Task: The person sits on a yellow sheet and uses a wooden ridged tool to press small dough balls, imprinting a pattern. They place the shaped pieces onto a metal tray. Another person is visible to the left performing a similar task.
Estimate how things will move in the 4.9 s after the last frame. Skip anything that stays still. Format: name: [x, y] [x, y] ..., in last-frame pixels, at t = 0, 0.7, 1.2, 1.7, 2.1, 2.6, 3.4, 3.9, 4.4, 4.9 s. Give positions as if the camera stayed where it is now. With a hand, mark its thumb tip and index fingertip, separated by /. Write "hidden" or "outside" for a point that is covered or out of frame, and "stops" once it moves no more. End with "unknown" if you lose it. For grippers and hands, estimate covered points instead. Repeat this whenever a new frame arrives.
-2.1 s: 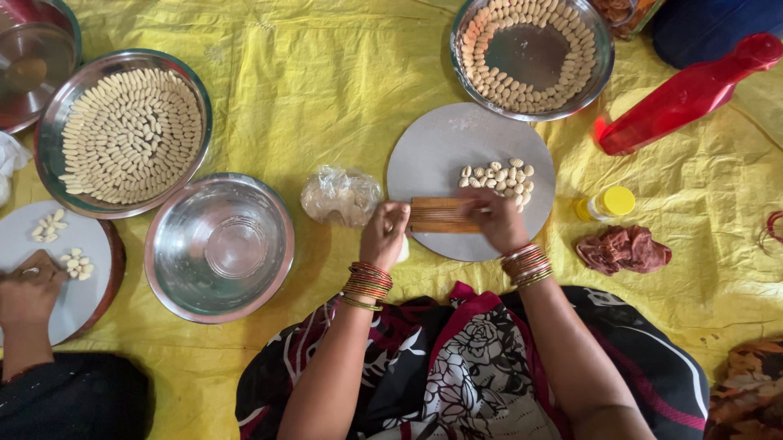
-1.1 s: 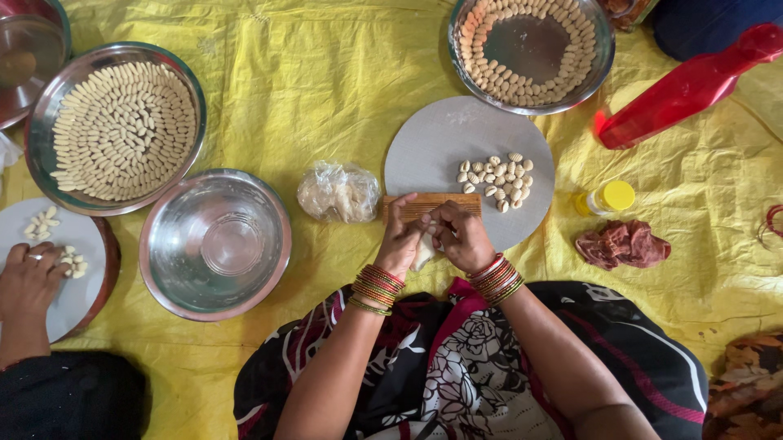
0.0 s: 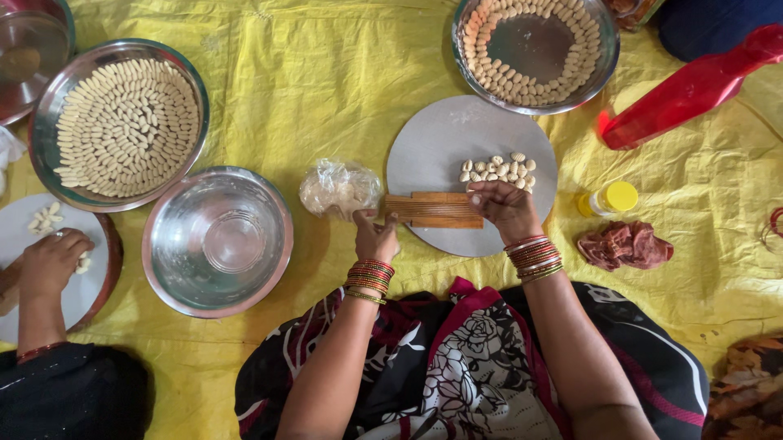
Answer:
lump of white dough: [396, 247] [393, 244] [393, 229] [390, 228] [390, 228] [389, 229] [389, 228] [387, 228] [381, 229] [394, 242]
small dough ball: [475, 199] [471, 197] [472, 205] [461, 209] [453, 213] [455, 215] [471, 213] [474, 214] [473, 217] hidden
left hand: [393, 216]/[375, 216] [404, 212]/[396, 225] [417, 215]/[406, 229] [414, 213]/[401, 227] [414, 215]/[400, 227] [413, 215]/[400, 229] [412, 216]/[396, 228] [411, 216]/[395, 229] [404, 215]/[390, 230] [403, 203]/[396, 209]
right hand: [478, 201]/[473, 191] [473, 198]/[468, 200] [471, 200]/[469, 201] [469, 205]/[466, 197] [455, 213]/[453, 205] [457, 218]/[458, 210] [481, 214]/[476, 208] [488, 214]/[483, 209] [471, 217]/[478, 210] [490, 197]/[486, 185]

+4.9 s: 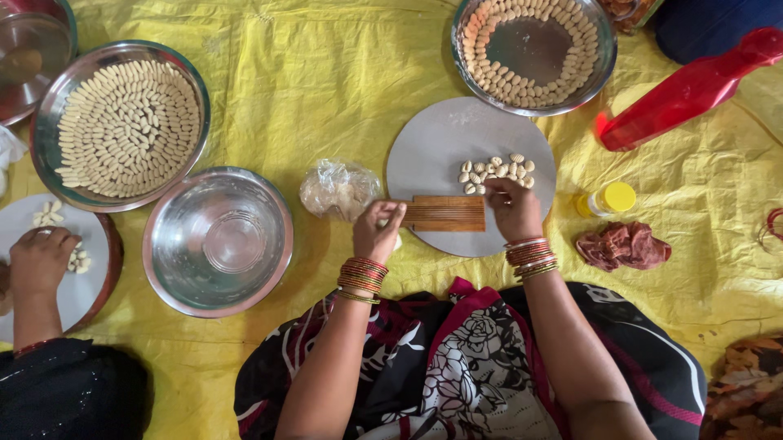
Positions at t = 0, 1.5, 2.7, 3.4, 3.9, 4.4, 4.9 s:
lump of white dough: [395, 241] [426, 249] hidden [394, 245] hidden hidden hidden
small dough ball: hidden [449, 208] [490, 186] [472, 195] [463, 202] [455, 208] [447, 214]
left hand: [404, 202]/[397, 208] [437, 221]/[417, 190] [398, 218]/[384, 217] [409, 212]/[393, 230] [403, 208]/[388, 223] [406, 215]/[390, 231] [401, 218]/[385, 231]
right hand: [490, 196]/[486, 184] [456, 210]/[448, 202] [485, 183]/[479, 196] [475, 190]/[469, 204] [475, 202]/[473, 192] [464, 205]/[461, 199] [454, 215]/[450, 208]

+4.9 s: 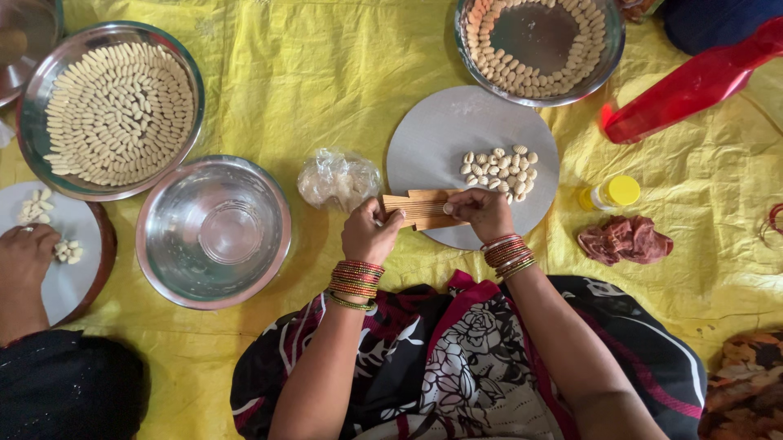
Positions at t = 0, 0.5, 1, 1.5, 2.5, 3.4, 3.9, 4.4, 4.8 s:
lump of white dough: hidden [387, 244] [386, 242] [384, 241] [416, 248] [428, 243] [426, 246] [395, 241] [390, 245]
small dough ball: [448, 208] [454, 207] [463, 206] [469, 208] hidden hidden hidden hidden hidden
left hand: [401, 212]/[385, 225] [399, 212]/[380, 226] [398, 210]/[385, 222] [397, 209]/[380, 223] [415, 198]/[407, 180] [437, 211]/[423, 190] [433, 217]/[425, 190] [392, 194]/[393, 205] [394, 208]/[376, 209]
right hand: [455, 209]/[450, 202] [464, 207]/[461, 202] [473, 208]/[469, 204] [473, 200]/[476, 199] [427, 242]/[417, 216] [446, 224]/[438, 219] [477, 191]/[472, 182] [510, 174]/[505, 172] [510, 170]/[503, 179]

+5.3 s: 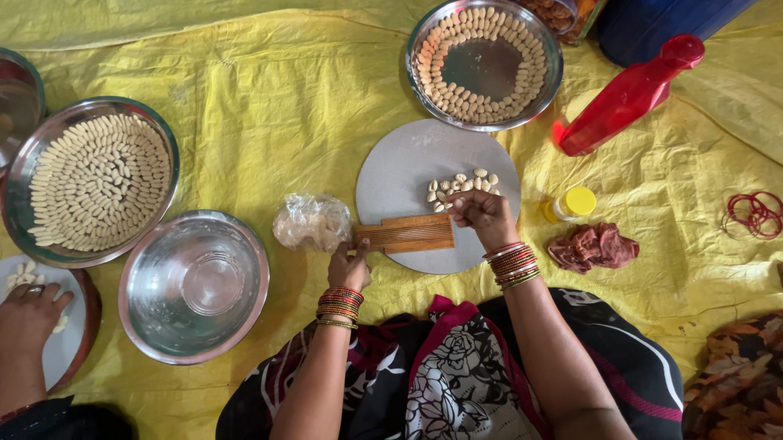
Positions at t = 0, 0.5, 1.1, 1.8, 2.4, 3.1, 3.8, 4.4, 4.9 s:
ridged wooden paddle: [405, 235] [405, 234] [406, 239] [399, 240] [398, 240] [396, 239] [394, 238] [395, 236] [388, 233]
small dough ball: [450, 204] [452, 210] [446, 214] [413, 238] [424, 238] [435, 236] [436, 234] hidden hidden
left hand: [367, 238]/[361, 246] [368, 241]/[363, 251] [377, 235]/[371, 254] [373, 234]/[371, 250] [369, 235]/[365, 248] [364, 233]/[361, 243] [363, 231]/[349, 255] [359, 222]/[362, 225] [382, 230]/[389, 221]
right hand: [457, 201]/[450, 202] [458, 203]/[450, 203] [449, 215]/[445, 209] [420, 238]/[415, 231] [432, 238]/[429, 233] [446, 238]/[442, 233] [431, 240]/[441, 231] [414, 243]/[409, 220] [396, 264]/[388, 253]

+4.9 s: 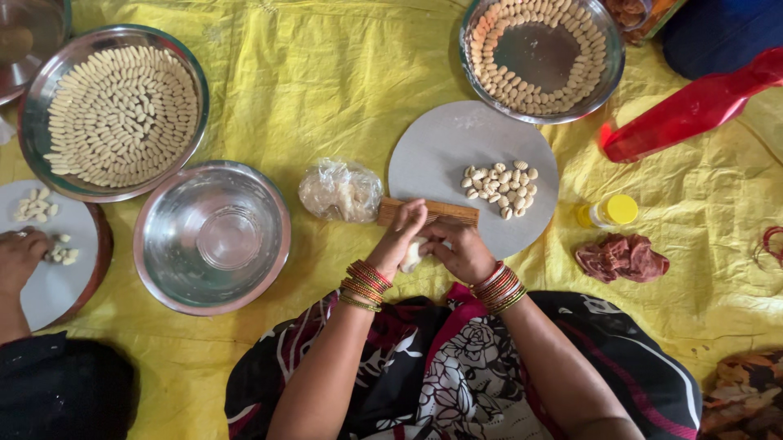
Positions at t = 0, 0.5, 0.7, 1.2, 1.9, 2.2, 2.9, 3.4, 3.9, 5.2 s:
lump of white dough: [412, 253] [422, 249] [422, 247] [423, 257] [382, 248] hidden hidden hidden hidden hidden
small dough ball: hidden hidden hidden [489, 193] [487, 195] [479, 204] [459, 213] [445, 220] [453, 219] [469, 216]
left hand: [418, 212]/[421, 202] [430, 217]/[422, 203] [433, 222]/[416, 200] [434, 228]/[434, 203] [386, 214]/[370, 216] [398, 217]/[382, 228] [411, 212]/[407, 227] [410, 213]/[407, 226] [407, 214]/[402, 230] [397, 213]/[388, 223]
right hand: [426, 249]/[420, 236] [442, 231]/[431, 226] [443, 227]/[434, 221] [498, 198]/[491, 183] [488, 192]/[483, 197] [478, 201]/[475, 200] [458, 217]/[458, 211] [448, 221]/[449, 215] [462, 222]/[459, 214] [458, 221]/[468, 210]

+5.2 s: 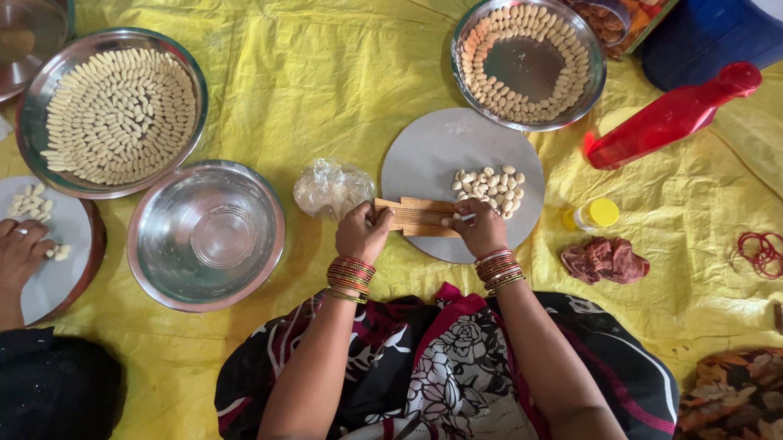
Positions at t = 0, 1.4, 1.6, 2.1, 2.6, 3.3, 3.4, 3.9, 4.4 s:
lump of white dough: hidden [403, 258] [407, 255] [411, 246] [405, 247] [412, 248] [412, 246] [393, 242] [381, 247]
left hand: [390, 212]/[381, 222] [417, 215]/[404, 204] [419, 221]/[413, 203] [415, 217]/[408, 197] [399, 208]/[385, 185] [420, 219]/[408, 193] [421, 218]/[406, 199] [393, 208]/[386, 189] [368, 192]/[369, 222]
right hand: [448, 221]/[458, 211] [414, 240]/[409, 238] [415, 235]/[414, 238] [424, 229]/[418, 225] [419, 239]/[409, 224] [420, 231]/[419, 218] [425, 226]/[425, 218] [470, 210]/[461, 194] [473, 199]/[472, 194]

